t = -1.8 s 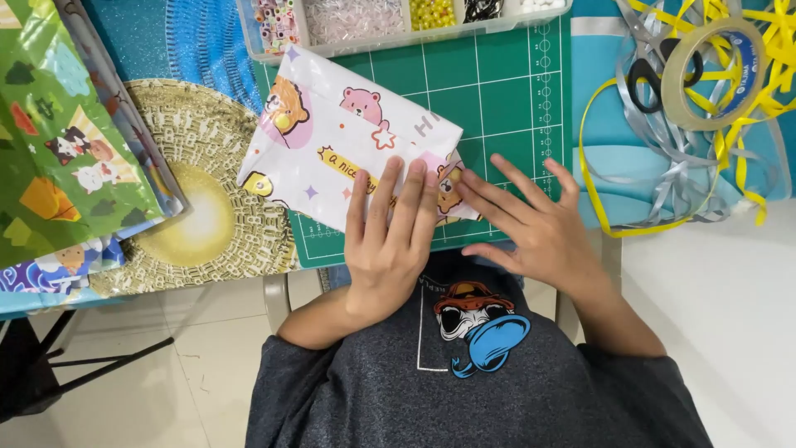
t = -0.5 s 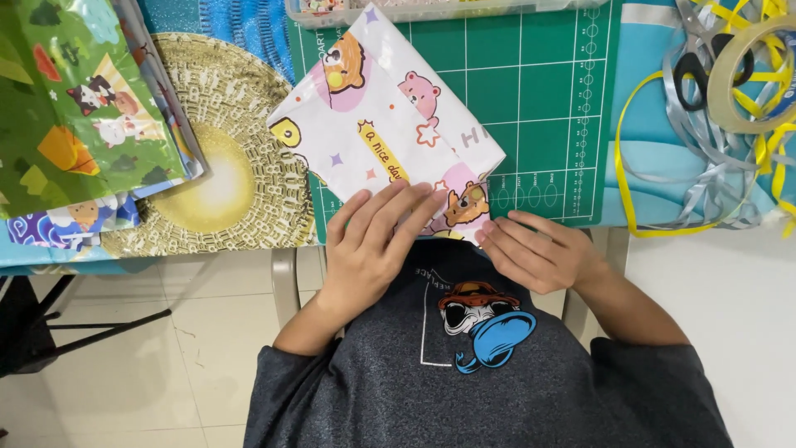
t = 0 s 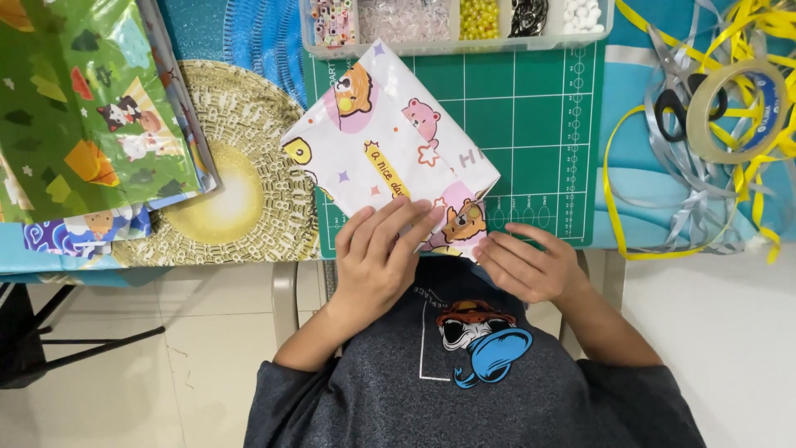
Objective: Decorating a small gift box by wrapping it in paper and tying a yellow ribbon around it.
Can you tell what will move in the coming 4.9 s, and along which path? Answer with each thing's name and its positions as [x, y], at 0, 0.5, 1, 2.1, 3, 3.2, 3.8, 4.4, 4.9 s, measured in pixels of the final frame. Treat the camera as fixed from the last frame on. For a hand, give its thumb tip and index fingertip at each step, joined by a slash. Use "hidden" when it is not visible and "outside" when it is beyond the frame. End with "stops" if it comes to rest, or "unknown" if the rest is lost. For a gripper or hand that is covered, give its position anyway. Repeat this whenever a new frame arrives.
gift box wrapped in white bear-print paper: [391, 149] [387, 148] [386, 141] [387, 134] [400, 138] [406, 144] [415, 138] stops
roll of clear tape: [738, 112] [738, 112] [738, 112] [738, 112] [744, 109] outside [521, 216] [519, 247] [537, 268]
left hand: [413, 228]/[440, 210] [428, 222]/[438, 211] [433, 222]/[444, 206] [441, 222]/[432, 217] [459, 207]/[455, 201] [493, 217]/[475, 186] [521, 281]/[531, 168] [524, 272]/[555, 239] [533, 324]/[541, 212]
right hand: [475, 244]/[481, 255] [469, 244]/[474, 251] [450, 226]/[453, 229] [433, 200]/[452, 197] [690, 116]/[736, 103] [753, 127]/outside [528, 277]/[574, 266] [557, 261]/[546, 210] [566, 225]/[559, 226]

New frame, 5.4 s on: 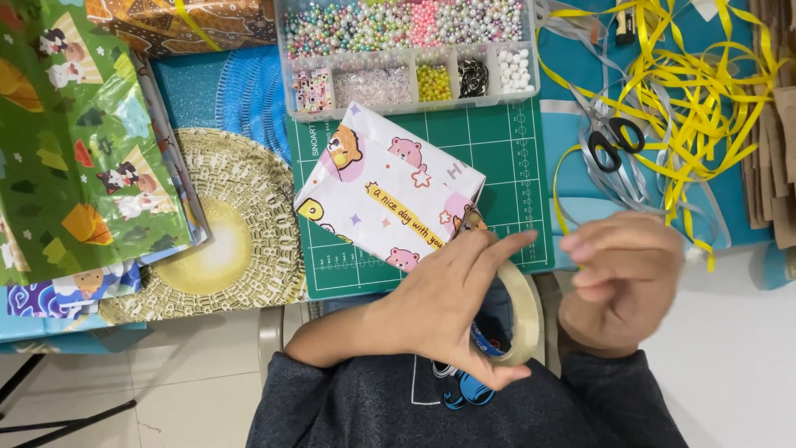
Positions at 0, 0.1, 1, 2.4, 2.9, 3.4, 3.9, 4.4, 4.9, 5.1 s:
roll of clear tape: [505, 315] [496, 321] [438, 343] [447, 313] [436, 315] stops
black-handled scissors: [602, 127] [602, 127] [602, 127] [730, 66] [565, 268] [553, 264] [541, 260] [553, 259] [550, 259] [568, 259]
left hand: [526, 379]/[527, 237] [519, 384]/[516, 260] [476, 381]/[515, 239] [471, 354]/[483, 206] [481, 348]/[487, 203] [485, 352]/[497, 209] [482, 350]/[499, 210] [482, 349]/[499, 208] [481, 348]/[497, 209] [479, 343]/[482, 201]
right hand: [592, 284]/[578, 274] [598, 301]/[592, 290] [518, 225]/[522, 222] [723, 103]/[744, 48] [591, 319]/[551, 262] [582, 297]/[542, 258] [582, 278]/[537, 253] [593, 277]/[547, 252] [591, 274]/[546, 252] [604, 271]/[556, 251]

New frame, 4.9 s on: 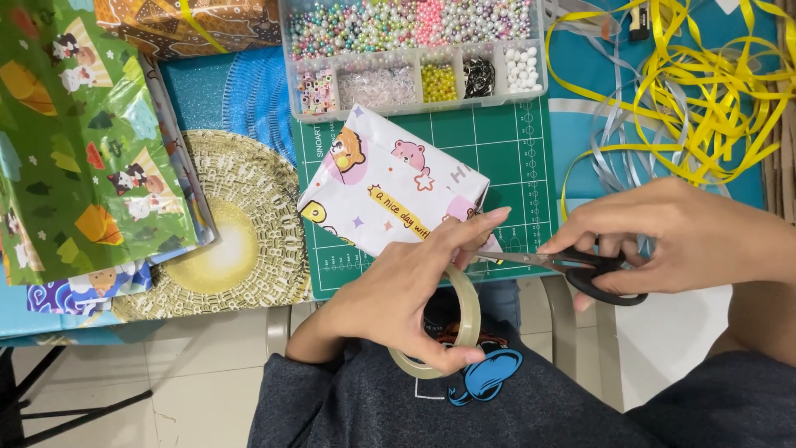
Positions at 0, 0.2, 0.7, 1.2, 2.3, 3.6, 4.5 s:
roll of clear tape: [434, 320] [434, 319] [455, 310] [605, 168] [656, 130] stops
black-handled scissors: [556, 263] [575, 262] [618, 143] [621, 133] stops
left hand: [482, 355]/[500, 214] [480, 350]/[484, 206] [482, 353]/[429, 217] [465, 296]/[434, 207] [470, 295]/[515, 261] [443, 250]/[454, 230] [437, 254]/[443, 241]
right hand: [598, 279]/[552, 256] [612, 275]/[563, 254] [619, 158]/[626, 130] [555, 223]/[561, 225] [500, 277]/[552, 290] [482, 284]/[482, 288] [459, 259]/[491, 257]

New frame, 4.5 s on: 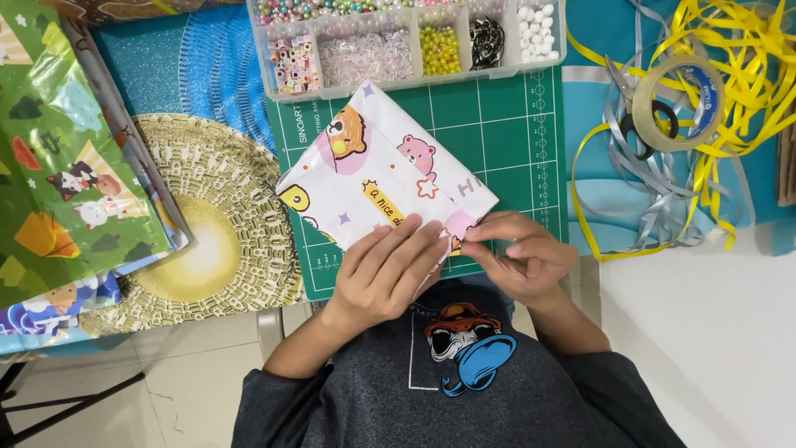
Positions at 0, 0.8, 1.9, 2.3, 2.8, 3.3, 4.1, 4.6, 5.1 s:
left hand: [443, 253]/[450, 239] [449, 259]/[450, 262] [444, 251]/[459, 256] [445, 249]/[461, 258] [445, 250]/[458, 258] [448, 254]/[460, 260] [445, 252]/[462, 257] [449, 259]/[458, 260] [449, 266]/[456, 261]
right hand: [464, 252]/[501, 252] [451, 246]/[487, 180] [491, 266]/[498, 261] [470, 256]/[481, 259] [464, 249]/[482, 258] [456, 245]/[479, 253] [461, 249]/[483, 248] [458, 232]/[477, 236] [454, 220]/[464, 228]

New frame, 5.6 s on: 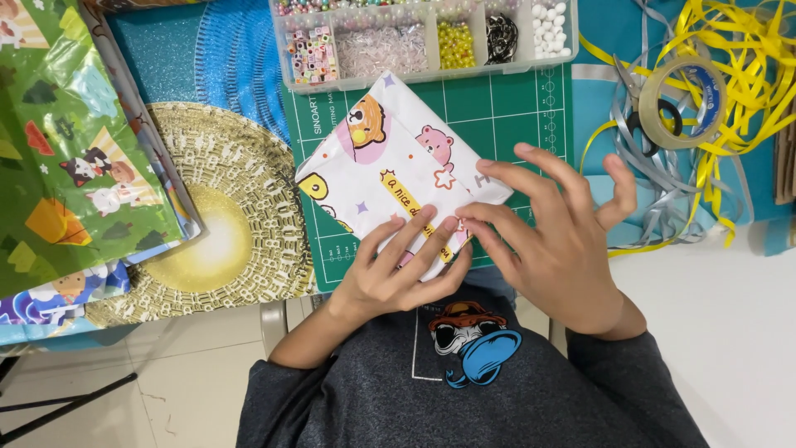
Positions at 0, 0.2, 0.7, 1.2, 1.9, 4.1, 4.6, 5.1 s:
gift box wrapped in white bear-print paper: [403, 173] [403, 173] [401, 179] [400, 180] [448, 212] [446, 199] stops
long yellow ribbon: hidden hidden hidden hidden hidden hidden [464, 58] [442, 170]
left hand: [460, 256]/[468, 252] [463, 252]/[468, 252] [463, 256]/[467, 255] [333, 199]/[258, 141] [341, 263]/[336, 173] unknown
right hand: [469, 210]/[473, 217] [470, 199]/[473, 179] [509, 194]/[489, 199] [487, 231]/[496, 187] [489, 254]/[513, 225] unknown

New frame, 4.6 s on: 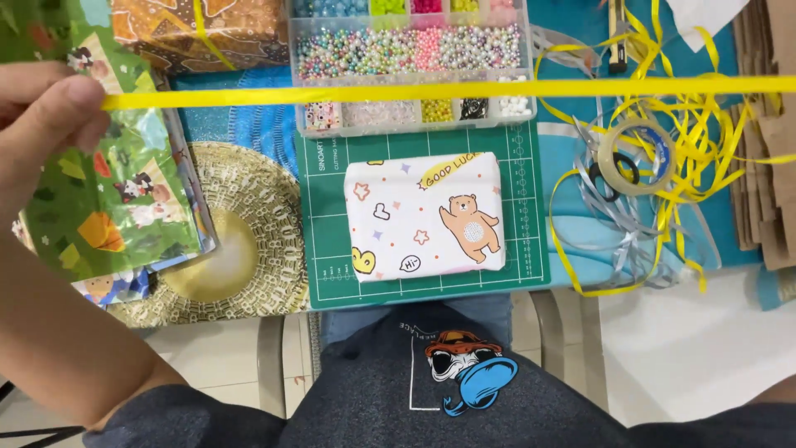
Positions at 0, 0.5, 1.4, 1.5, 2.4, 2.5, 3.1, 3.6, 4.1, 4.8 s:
gift box wrapped in white bear-print paper: [424, 217] [424, 217] [424, 217] [424, 217] [415, 207] [415, 208] [425, 204] [427, 191] [422, 200] [422, 200]
long yellow ribbon: [429, 91] [417, 184] [420, 200] [420, 204] [417, 209] [418, 210] [424, 218] [272, 152] [344, 198] [438, 165]
left hand: [99, 85]/[103, 144] [127, 139]/[69, 97] [358, 208]/[352, 209] [343, 210]/[344, 212] [337, 207]/[340, 212] [338, 210]/[339, 213] [349, 196]/[354, 159] [355, 179]/[377, 182] [340, 198]/[309, 185] [494, 151]/[479, 166]

